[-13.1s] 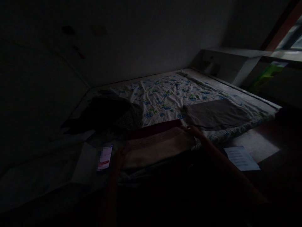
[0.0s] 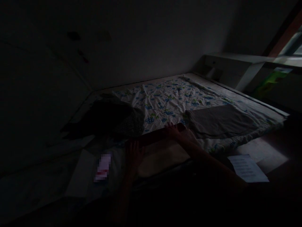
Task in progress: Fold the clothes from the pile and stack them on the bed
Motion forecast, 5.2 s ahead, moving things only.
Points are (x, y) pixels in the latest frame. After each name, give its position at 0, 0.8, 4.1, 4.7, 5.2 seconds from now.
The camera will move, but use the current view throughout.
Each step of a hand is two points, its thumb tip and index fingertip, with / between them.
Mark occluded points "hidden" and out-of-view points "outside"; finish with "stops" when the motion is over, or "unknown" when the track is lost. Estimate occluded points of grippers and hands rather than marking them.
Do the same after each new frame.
beige, pink and burgundy striped sweater: (160, 151) (158, 154) (164, 158) (219, 111) (221, 121)
left hand: (143, 147)/(139, 141) (132, 141)/(130, 139) (135, 159)/(135, 152) (194, 125)/(189, 121) (147, 151)/(144, 151)
right hand: (160, 133)/(161, 127) (182, 127)/(182, 123) (205, 147)/(203, 141) unknown

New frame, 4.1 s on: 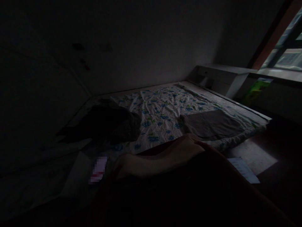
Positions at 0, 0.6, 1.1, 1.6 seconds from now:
beige, pink and burgundy striped sweater: (158, 159) (208, 114) (210, 124) (210, 124)
left hand: (131, 159)/(131, 154) (185, 127)/(181, 124) (142, 153)/(140, 153) (130, 149)/(133, 146)

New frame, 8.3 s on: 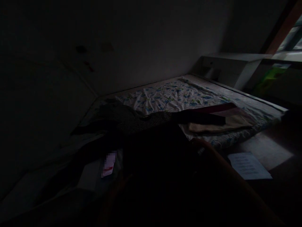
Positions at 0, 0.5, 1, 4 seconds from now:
right hand: (187, 148)/(190, 148) (191, 137)/(192, 136) unknown

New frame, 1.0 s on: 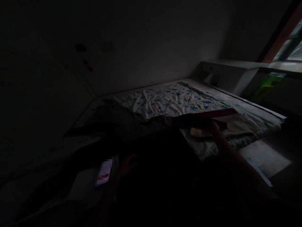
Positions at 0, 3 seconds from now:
left hand: (136, 162)/(136, 156) (131, 159)/(130, 153)

